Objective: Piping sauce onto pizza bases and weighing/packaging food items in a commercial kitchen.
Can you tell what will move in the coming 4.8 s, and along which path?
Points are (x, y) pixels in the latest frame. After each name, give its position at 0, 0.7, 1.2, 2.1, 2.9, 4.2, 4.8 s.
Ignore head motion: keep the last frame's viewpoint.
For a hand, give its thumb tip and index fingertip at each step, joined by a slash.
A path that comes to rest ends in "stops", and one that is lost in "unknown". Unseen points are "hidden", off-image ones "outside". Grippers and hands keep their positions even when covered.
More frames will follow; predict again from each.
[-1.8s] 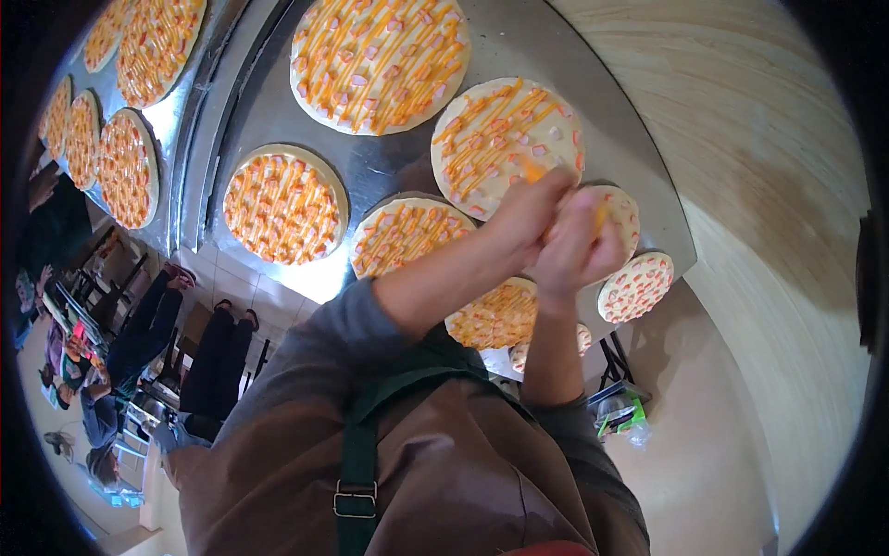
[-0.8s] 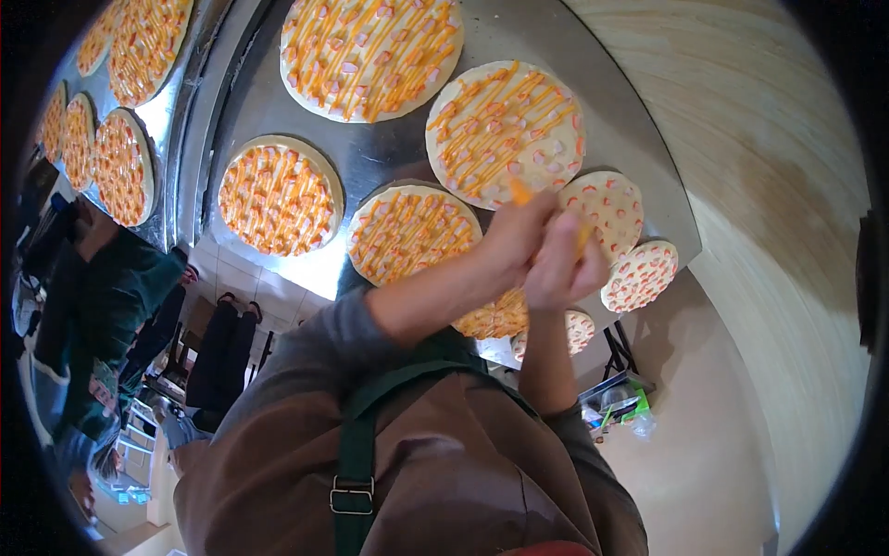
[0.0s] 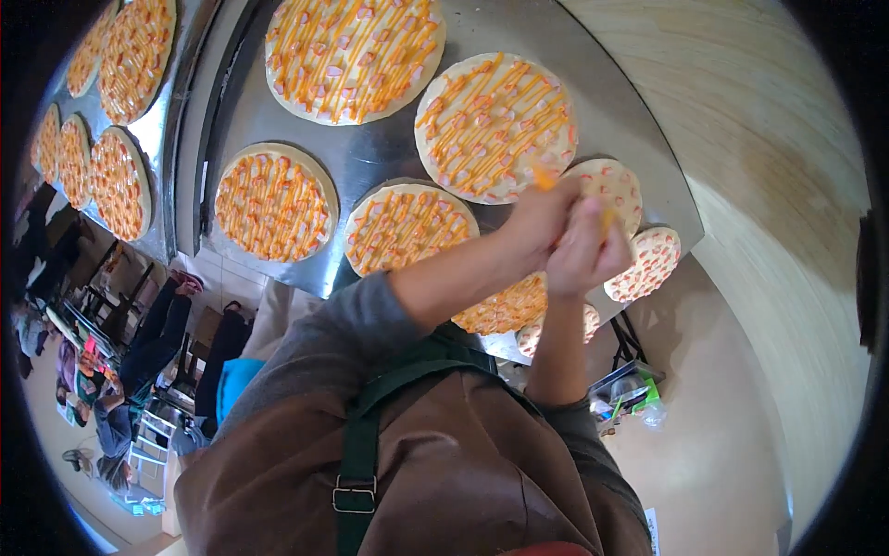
piping bag of orange sauce: (575, 200) (567, 235) (573, 233) (566, 240) (500, 193) (604, 245) (616, 258)
left hand: (579, 182)/(583, 203) (563, 216)/(570, 230) (571, 216)/(576, 235) (585, 207)/(584, 225) (521, 155)/(528, 173) (613, 221)/(620, 237) (613, 246)/(614, 260)
right hand: (596, 202)/(577, 234) (587, 233)/(568, 258) (590, 235)/(571, 262) (621, 258)/(588, 278) (576, 192)/(546, 229) (643, 240)/(618, 263) (643, 266)/(618, 284)

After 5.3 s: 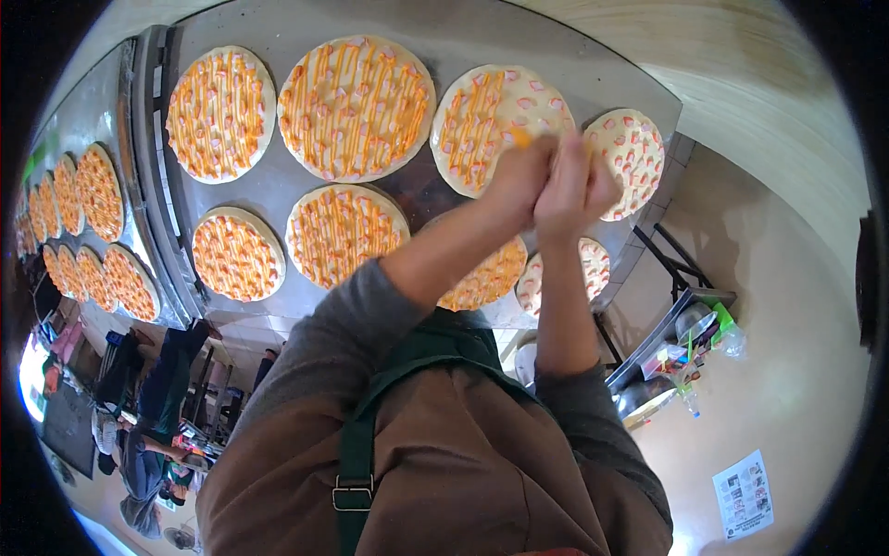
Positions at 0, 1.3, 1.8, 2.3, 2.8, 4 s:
piping bag of orange sauce: (553, 150) (547, 226) (561, 218) (570, 212) (587, 197) (591, 205)
left hand: (555, 148)/(568, 164) (561, 203)/(568, 218) (570, 200)/(577, 211) (569, 195)/(577, 209) (583, 181)/(591, 197) (597, 186)/(601, 202)
right hand: (575, 143)/(565, 183) (574, 200)/(563, 228) (588, 196)/(575, 225) (589, 197)/(577, 228) (607, 187)/(594, 217) (620, 197)/(605, 226)

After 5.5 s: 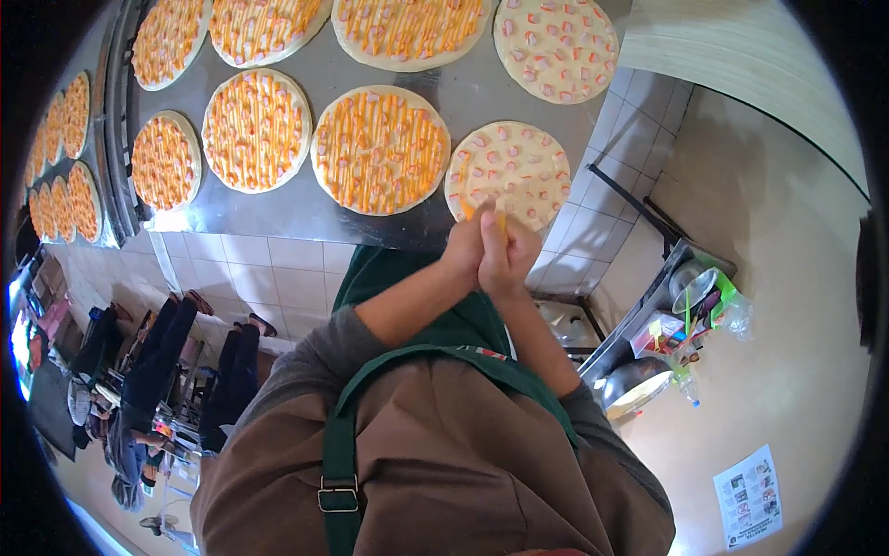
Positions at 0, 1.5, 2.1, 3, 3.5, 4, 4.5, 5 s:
piping bag of orange sauce: (489, 220) (546, 186) (557, 193) (573, 193) (563, 210) (559, 240) (560, 248) (572, 238)
left hand: (488, 189)/(510, 206) (540, 181)/(557, 196) (563, 189)/(563, 204) (581, 203)/(574, 214) (572, 204)/(572, 219) (565, 232)/(562, 240) (567, 234)/(563, 246) (575, 232)/(565, 242)
right hand: (493, 205)/(497, 233) (554, 181)/(547, 214) (569, 182)/(559, 213) (585, 189)/(575, 219) (585, 202)/(576, 231) (580, 222)/(570, 245) (578, 233)/(572, 259) (590, 226)/(582, 253)

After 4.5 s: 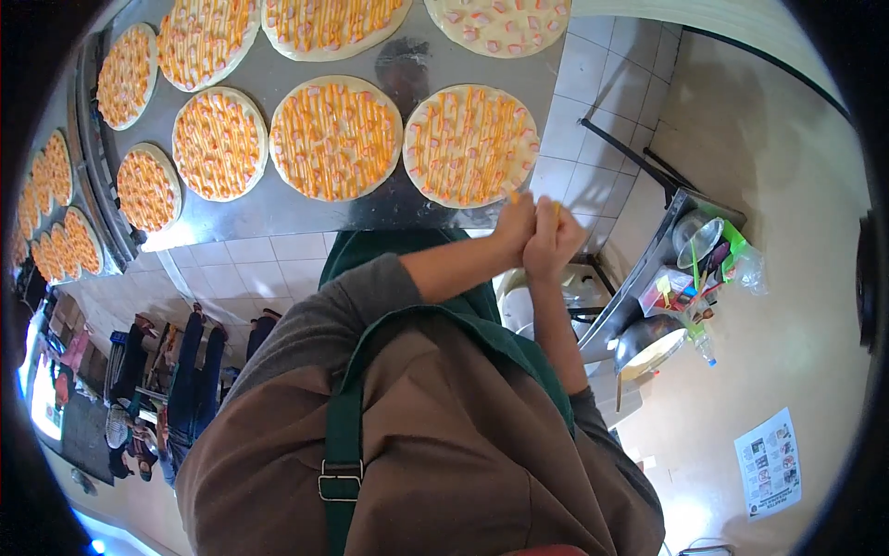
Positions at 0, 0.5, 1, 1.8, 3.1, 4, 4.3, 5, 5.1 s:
piping bag of orange sauce: (538, 210) (550, 199) (569, 170) (474, 148) (452, 187) outside outside outside outside
left hand: (546, 195)/(547, 208) (556, 191)/(549, 203) (565, 169)/(569, 185) (462, 123)/(494, 139) (445, 160)/(473, 173) outside/(517, 1) outside outside outside
right hand: (549, 193)/(546, 221) (562, 184)/(557, 214) (580, 169)/(572, 197) (476, 137)/(483, 173) (457, 178)/(452, 210) outside/(539, 15) outside outside outside

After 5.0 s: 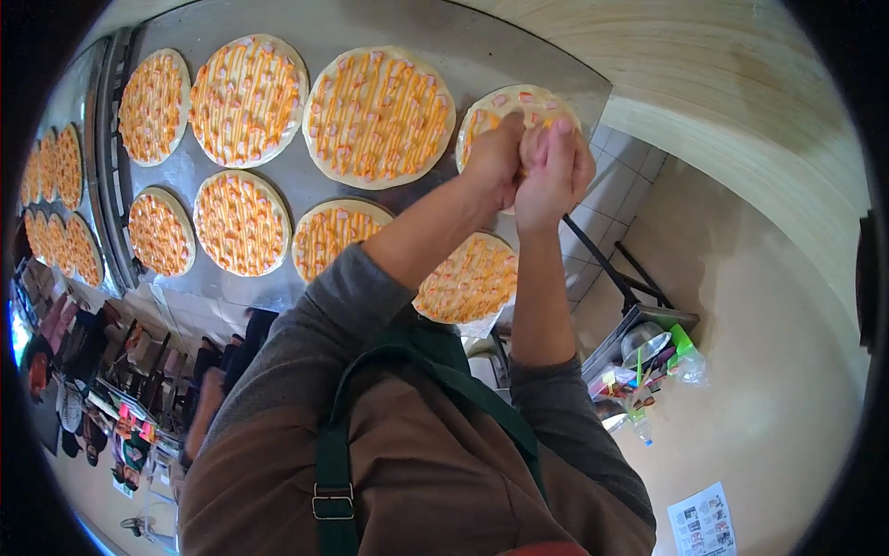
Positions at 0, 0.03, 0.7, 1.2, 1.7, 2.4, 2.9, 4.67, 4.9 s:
piping bag of orange sauce: (528, 131) (529, 130) (512, 204) (521, 206) (525, 215) (549, 191) (548, 216) (602, 157) (562, 235)
left hand: (518, 122)/(545, 141) (519, 118)/(546, 137) (512, 172)/(534, 182) (523, 174)/(544, 181) (531, 191)/(546, 190) (548, 171)/(561, 179) (548, 192)/(559, 196) (596, 138)/(606, 157) (565, 221)/(565, 232)
right hand: (565, 127)/(547, 167) (566, 125)/(548, 165) (550, 188)/(536, 224) (559, 193)/(542, 227) (560, 197)/(548, 232) (586, 180)/(573, 213) (586, 204)/(568, 235) (645, 146)/(624, 177) (604, 215)/(586, 245)

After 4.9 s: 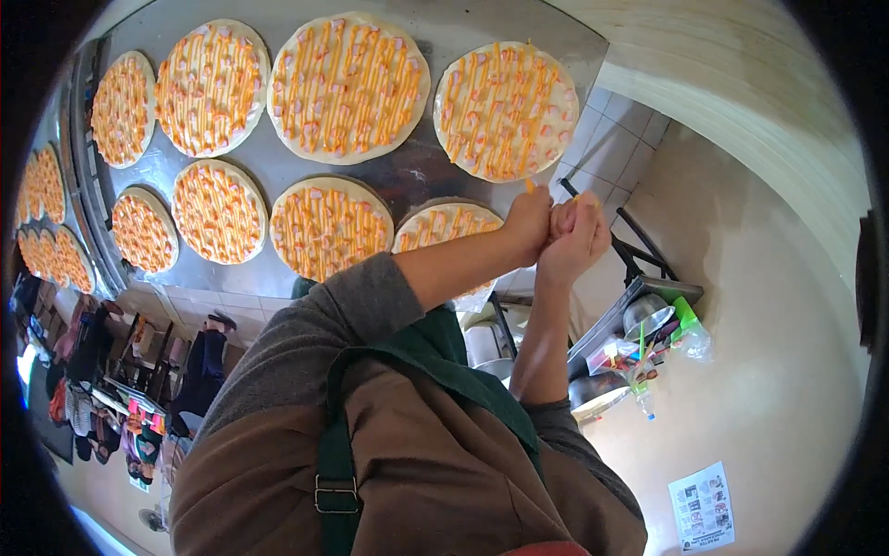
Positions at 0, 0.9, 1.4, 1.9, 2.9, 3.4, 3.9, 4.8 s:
piping bag of orange sauce: (554, 202) (591, 163) (599, 187) (623, 195) (537, 256) (482, 303) (496, 287) (576, 241)
left hand: (558, 186)/(559, 198) (585, 148)/(595, 166) (599, 154)/(602, 187) (565, 170)/(598, 198) (513, 325)/(504, 339) (464, 359)/(452, 376) (478, 353)/(465, 364) (575, 278)/(563, 287)
right hand: (600, 180)/(581, 214) (636, 156)/(615, 188) (672, 193)/(640, 209) (667, 207)/(637, 200) (551, 297)/(510, 273) (484, 306)/(476, 326) (517, 232)/(505, 237) (549, 158)/(564, 164)

